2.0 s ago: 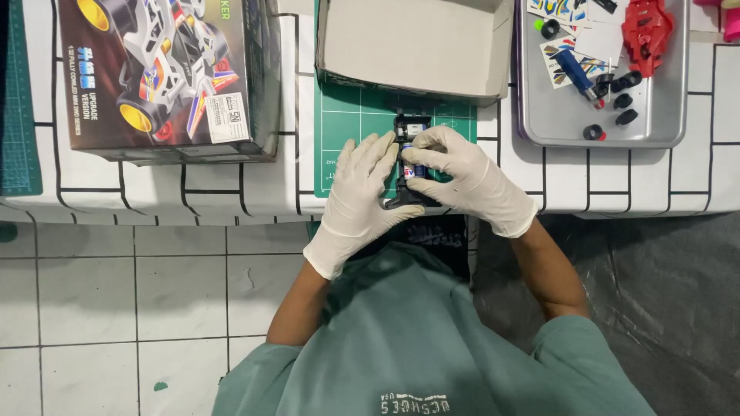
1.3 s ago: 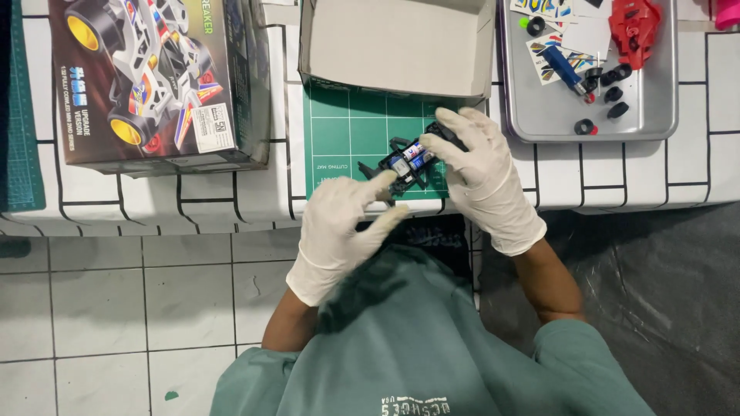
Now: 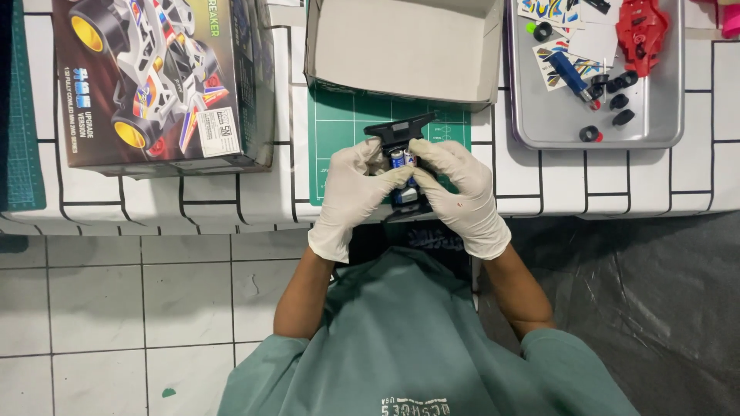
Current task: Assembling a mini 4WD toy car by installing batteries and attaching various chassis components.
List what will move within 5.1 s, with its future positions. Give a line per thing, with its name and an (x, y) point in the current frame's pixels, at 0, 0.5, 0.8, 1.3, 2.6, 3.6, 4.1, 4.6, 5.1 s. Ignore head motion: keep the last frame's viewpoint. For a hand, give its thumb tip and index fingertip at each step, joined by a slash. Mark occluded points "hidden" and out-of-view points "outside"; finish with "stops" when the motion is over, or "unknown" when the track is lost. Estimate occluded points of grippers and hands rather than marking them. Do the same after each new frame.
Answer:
black toy car chassis: (404, 165) (399, 167) (398, 168) (397, 168) (382, 162) (386, 167) (395, 168) (390, 164) (397, 162)
pair of blue and white batteries: (402, 169) (400, 173) (398, 174) (398, 174) (382, 156) (386, 156) (428, 147) (569, 99) (527, 102)
left hand: (422, 169)/(407, 147) (387, 150)/(397, 150) (384, 153)/(395, 149) (383, 152)/(395, 144) (392, 151)/(344, 126) (390, 173)/(384, 143) (417, 153)/(420, 135) (411, 202)/(361, 133) (413, 212)/(382, 152)
right hand: (411, 166)/(415, 145) (408, 165)/(403, 144) (405, 167)/(400, 148) (404, 165)/(402, 145) (397, 171)/(398, 141) (387, 169)/(391, 133) (411, 147)/(416, 132) (554, 97)/(569, 81) (417, 144)/(419, 125)

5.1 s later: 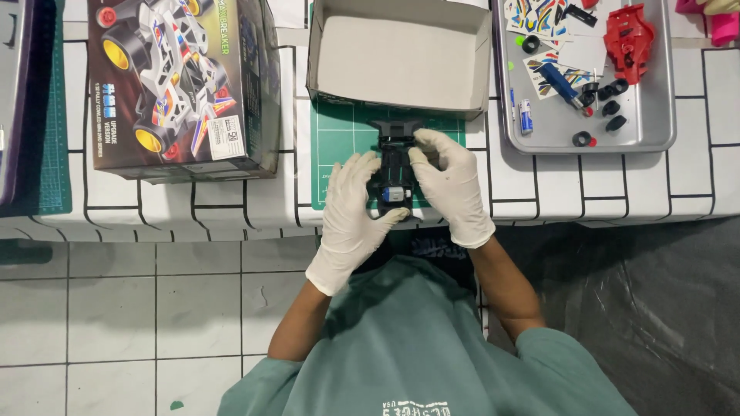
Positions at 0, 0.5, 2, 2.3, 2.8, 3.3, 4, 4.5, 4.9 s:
black toy wheel: hidden hidden (603, 91) (634, 126) stops
left hand: (411, 216)/(379, 159) (381, 144)/(384, 147) (371, 136)/(368, 133) (371, 136)/(369, 132) (371, 137)/(370, 133) (382, 132)/(377, 128) (381, 140)/(381, 129) (381, 141)/(379, 130) (388, 146)/(386, 133)
right hand: (413, 152)/(415, 134) (409, 150)/(401, 143) (617, 87)/(605, 75) (651, 61)/(640, 51) (628, 20)/(626, 23) (589, 16)/(594, 8) (414, 124)/(415, 122) (411, 137)/(405, 135) (419, 148)/(392, 136)

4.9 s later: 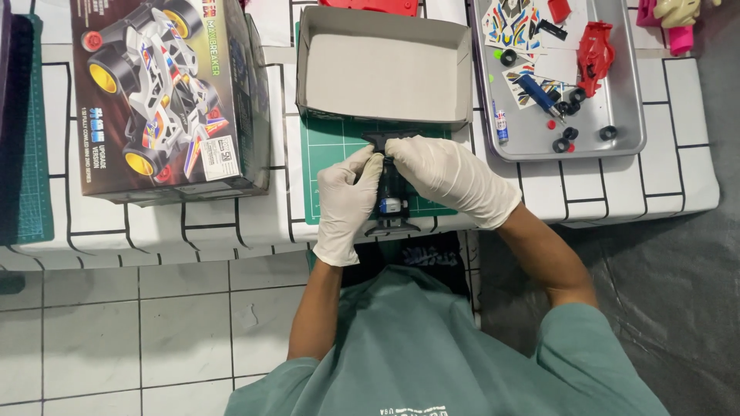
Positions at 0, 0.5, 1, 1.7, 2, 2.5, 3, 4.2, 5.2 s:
black toy car chassis: (391, 183) (389, 184) (391, 183) (391, 177) (388, 169) (389, 168) (390, 168) (391, 170) (391, 177)
flat black plastic clip: (553, 30) (553, 30) (553, 30) (553, 30) (553, 30) (550, 23) (474, 92) (423, 158) (394, 152)
left hand: (380, 160)/(377, 146) (377, 162)/(374, 149) (377, 161)/(375, 152) (375, 156)/(372, 148) (367, 149)/(361, 141) (371, 150)/(357, 137) (374, 153)/(361, 135) (376, 153)/(363, 133) (380, 164)/(370, 135)
right hand: (411, 160)/(384, 149) (401, 163)/(399, 156) (403, 160)/(399, 140) (382, 154)/(398, 116) (405, 139)/(422, 102) (557, 29)/(565, 23) (468, 99)/(464, 82) (436, 155)/(429, 152) (405, 161)/(402, 155)

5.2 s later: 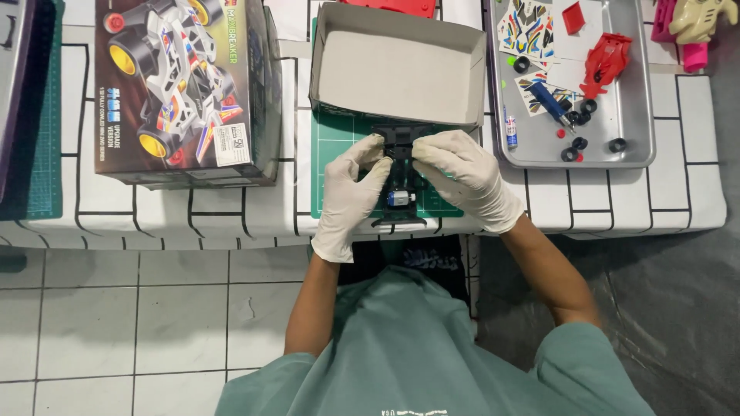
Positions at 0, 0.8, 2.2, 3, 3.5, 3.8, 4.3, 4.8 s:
black toy car chassis: (399, 176) (396, 184) (397, 180) (403, 179) (402, 180) (399, 178) (403, 161) (403, 161)
left hand: (390, 162)/(381, 133) (386, 157)/(380, 141) (391, 155)/(381, 141) (402, 154)/(398, 148) (373, 140)/(391, 145) (388, 150)/(393, 148) (387, 151)/(387, 138) (389, 151)/(378, 126)
right hand: (415, 160)/(413, 153) (402, 158)/(405, 139) (408, 154)/(413, 152) (418, 148)/(421, 144) (412, 150)/(415, 146) (410, 148)/(413, 149) (452, 132)/(450, 124) (590, 110)/(589, 105)

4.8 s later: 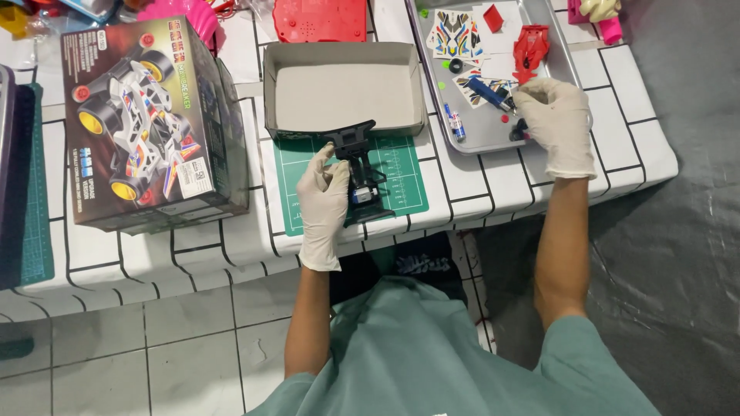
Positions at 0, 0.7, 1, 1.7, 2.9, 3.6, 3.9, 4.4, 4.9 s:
black toy car chassis: (360, 172) (360, 171) (359, 170) (359, 175) (359, 173) (343, 183) (346, 182) (351, 171) (350, 172)
flat black plastic clip: (354, 150) (355, 149) (352, 149) (353, 154) (352, 150) (329, 164) (335, 161) (341, 150) (339, 151)
thin metal axle: hidden hidden hidden hidden (508, 66) (517, 78) (507, 86) (509, 94) (510, 101)
left hand: (344, 164)/(331, 145) (348, 162)/(336, 144) (345, 162)/(334, 148) (348, 168)/(330, 149) (345, 163)/(327, 147) (327, 177)/(315, 166) (332, 176)/(314, 162) (335, 164)/(328, 158) (332, 165)/(325, 157)
right hand: (516, 96)/(516, 92) (521, 118)/(520, 111) (529, 108)/(526, 104) (514, 97)/(501, 97) (522, 69)/(518, 69) (524, 86)/(517, 69) (510, 86)/(510, 80) (504, 114)/(495, 104) (528, 95)/(527, 95)

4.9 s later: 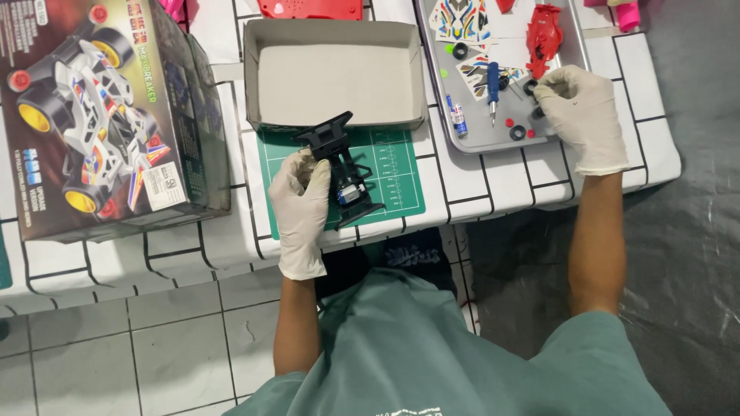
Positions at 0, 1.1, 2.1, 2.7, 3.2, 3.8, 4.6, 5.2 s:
flat black plastic clip: (331, 148) (321, 161) (338, 144) stops
black toy wheel: (539, 112) (539, 81) (565, 78) (536, 65) (526, 71) (526, 69) (527, 75) (535, 89)
left hand: (324, 163)/(315, 153) (323, 175)/(307, 162) (309, 167)/(286, 145) stops
right hand: (539, 89)/(538, 89) (537, 92)/(532, 77) (565, 89)/(556, 68) (536, 72)/(530, 52) (528, 73)/(525, 59) (526, 70)/(525, 49) (523, 76)/(523, 64) (540, 88)/(523, 83)

